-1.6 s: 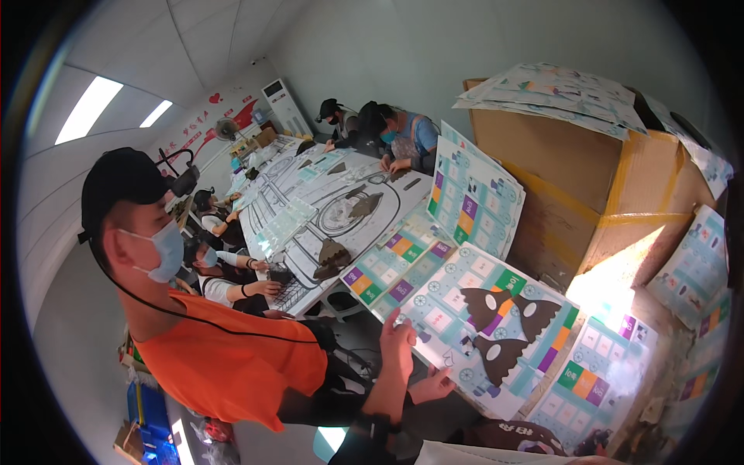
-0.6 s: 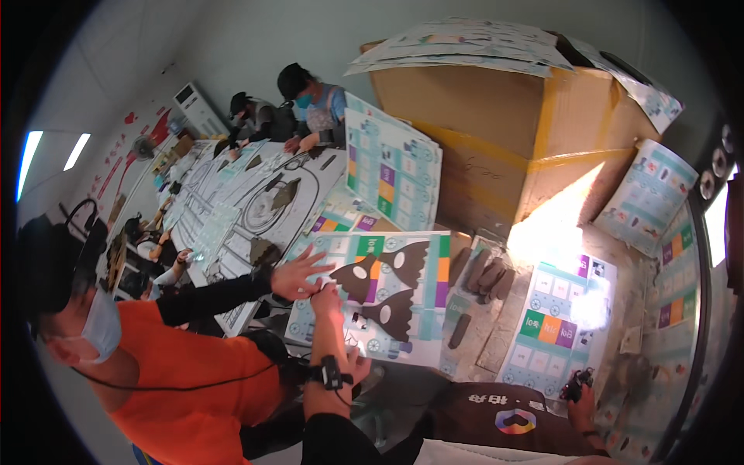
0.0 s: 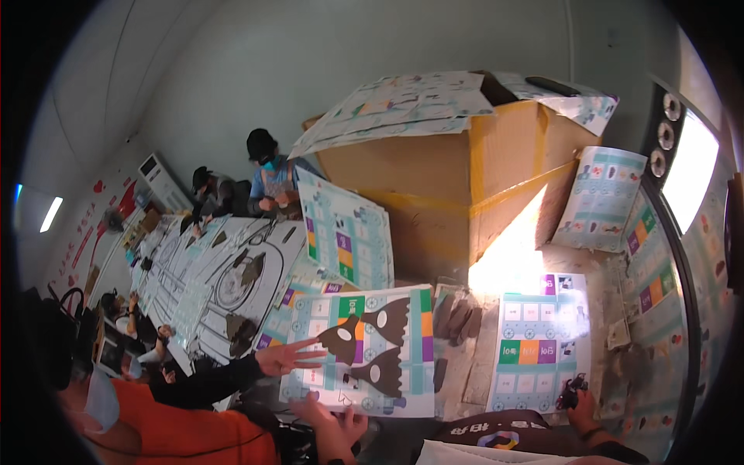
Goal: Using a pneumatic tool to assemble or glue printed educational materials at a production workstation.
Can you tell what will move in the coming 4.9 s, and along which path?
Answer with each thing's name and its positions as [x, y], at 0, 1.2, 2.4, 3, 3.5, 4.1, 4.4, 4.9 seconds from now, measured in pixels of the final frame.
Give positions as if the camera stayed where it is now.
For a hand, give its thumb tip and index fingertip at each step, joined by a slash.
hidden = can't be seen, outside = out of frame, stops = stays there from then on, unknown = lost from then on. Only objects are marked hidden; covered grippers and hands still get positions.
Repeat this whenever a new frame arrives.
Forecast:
printed train-pattern sheet: [363, 352] [506, 356] [524, 345] stops
brown fan-shaped cutout: [342, 338] [564, 340] [580, 303] [575, 297] stops
brown fan-shaped cutout: [389, 320] [591, 365] [593, 349] stops
brown fan-shaped cutout: [381, 372] [525, 387] [542, 368] stops
pneumatic spray gun: [571, 392] [588, 402] [586, 368] [573, 338] [577, 336] stops
left hand: [309, 392]/[296, 385] [467, 347]/[468, 333] [535, 367]/[533, 342] stops
right hand: [570, 408]/[579, 390] [584, 418]/[595, 397] [586, 380]/[586, 370] [577, 347]/[576, 340] [582, 347]/[580, 344] [587, 348]/[585, 345] [585, 342]/[584, 339] [584, 341]/[582, 336]

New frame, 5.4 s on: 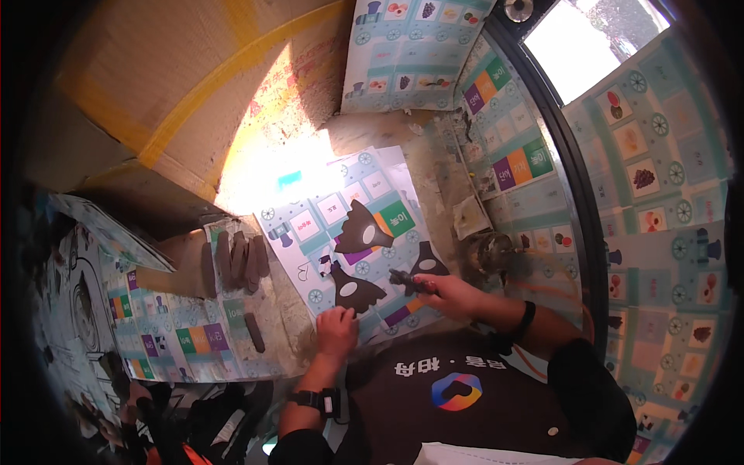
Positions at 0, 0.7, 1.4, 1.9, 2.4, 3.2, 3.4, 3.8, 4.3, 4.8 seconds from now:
pneumatic spray gun: [412, 281] [388, 292] [391, 292] [391, 283] [394, 293] [390, 303] [410, 296] [415, 300] [462, 286] [442, 284]
left hand: [356, 324]/[350, 306] [375, 335]/[362, 308] [377, 334]/[360, 309] [377, 334]/[361, 309] [376, 335]/[361, 310] [372, 334]/[359, 310] [368, 334]/[354, 310] [372, 332]/[359, 311] [420, 320]/[419, 292] [405, 325]/[400, 294]
right hand: [421, 298]/[411, 279] [402, 306]/[394, 294] [405, 304]/[402, 298] [406, 296]/[405, 289] [410, 304]/[411, 296] [405, 313]/[400, 304] [418, 314]/[412, 305] [425, 317]/[420, 306] [466, 301]/[463, 283] [445, 296]/[441, 285]

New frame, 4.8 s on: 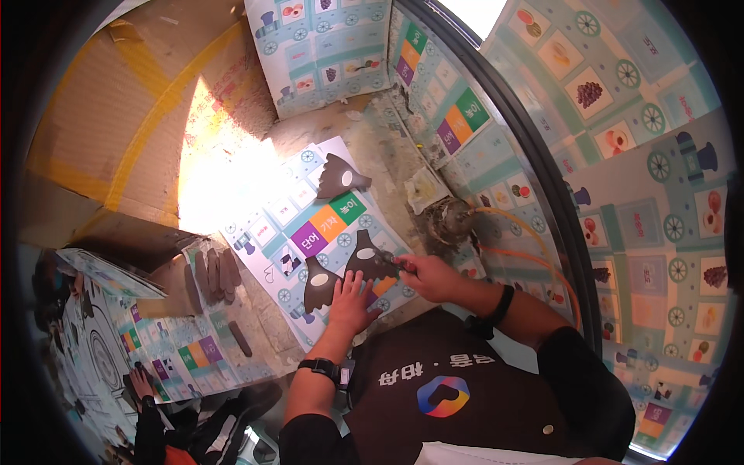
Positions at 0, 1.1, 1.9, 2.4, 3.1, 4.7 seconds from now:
printed train-pattern sheet: [310, 250] [310, 250] [310, 250] [315, 249] [316, 248] [255, 326]
brown fan-shaped cutout: [341, 177] [341, 177] [341, 177] [341, 177] [341, 177] [348, 158]
brown fan-shaped cutout: [369, 259] [366, 260] [366, 260] [365, 262] [366, 259] [322, 321]
brown fan-shaped cutout: [320, 285] [320, 285] [320, 285] [320, 287] [320, 284] [288, 352]
pneumatic spray gun: [398, 263] [399, 255] [394, 266] [433, 277] [417, 266] hidden
left hand: [379, 311]/[369, 281] [380, 311]/[370, 280] [380, 310]/[369, 280] [311, 321]/[296, 320] [307, 323]/[297, 329] [299, 391]/[288, 381]
right hand: [403, 275]/[399, 264] [404, 267]/[405, 260] [400, 275]/[400, 267] [437, 292]/[438, 269] [418, 278]/[419, 263] [337, 176]/[340, 175]

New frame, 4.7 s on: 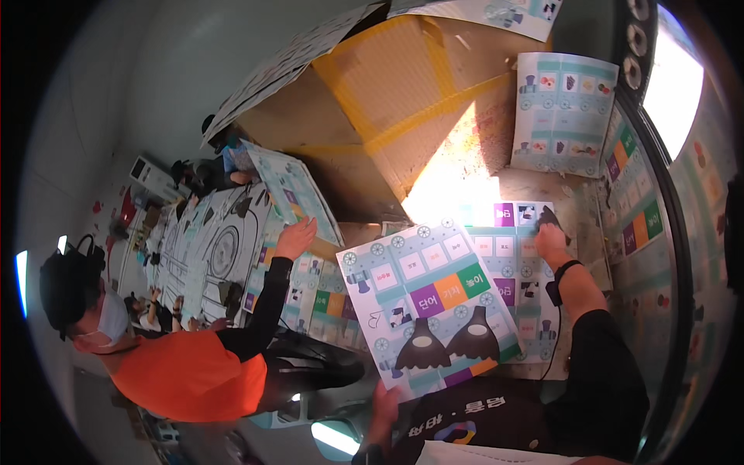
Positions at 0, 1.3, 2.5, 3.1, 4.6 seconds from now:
printed train-pattern sheet: [428, 307] [222, 330] [172, 277] [172, 277] hidden
brown fan-shaped cutout: [549, 223] [210, 319] hidden hidden hidden
brown fan-shaped cutout: [474, 337] [247, 310] hidden hidden hidden
brown fan-shaped cutout: [422, 349] [257, 341] hidden hidden hidden
left hand: [398, 387]/[395, 374] [295, 330]/[287, 322] [370, 375]/[371, 376] [359, 348]/[363, 353] [372, 300]/[372, 292]
right hand: [534, 235]/[536, 235] [475, 358]/[480, 352] [407, 303]/[409, 297] [452, 305]/[459, 310] [453, 308]/[461, 323]

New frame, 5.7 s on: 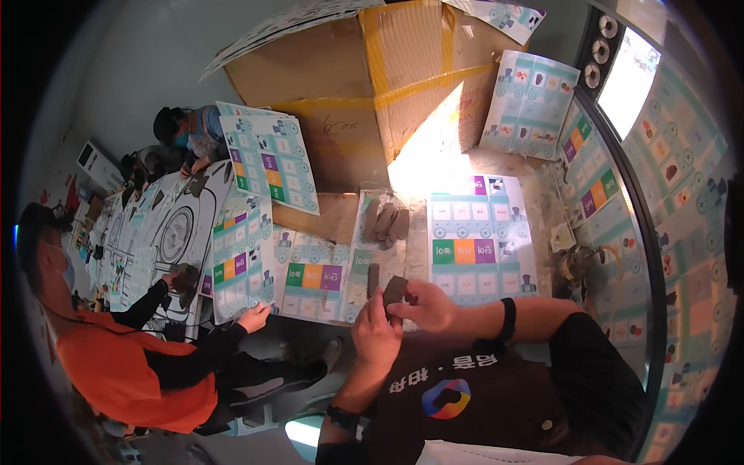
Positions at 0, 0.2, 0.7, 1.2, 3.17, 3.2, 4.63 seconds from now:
brown oblong strip: [394, 294] [401, 296] [406, 302] stops
left hand: [396, 311]/[379, 288] [397, 313]/[386, 291] [403, 319]/[392, 294] stops
right hand: [391, 309]/[399, 304] [397, 310]/[400, 303] [419, 287]/[411, 299] [415, 299]/[411, 306] [418, 302]/[411, 304] [418, 302]/[411, 303] [416, 298]/[418, 300]

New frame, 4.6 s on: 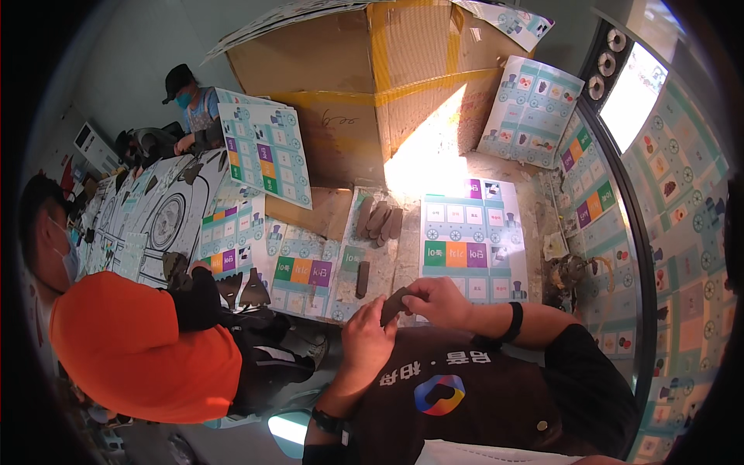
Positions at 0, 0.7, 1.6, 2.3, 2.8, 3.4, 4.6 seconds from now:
right hand: [406, 299]/[407, 302] [402, 310]/[400, 307] stops

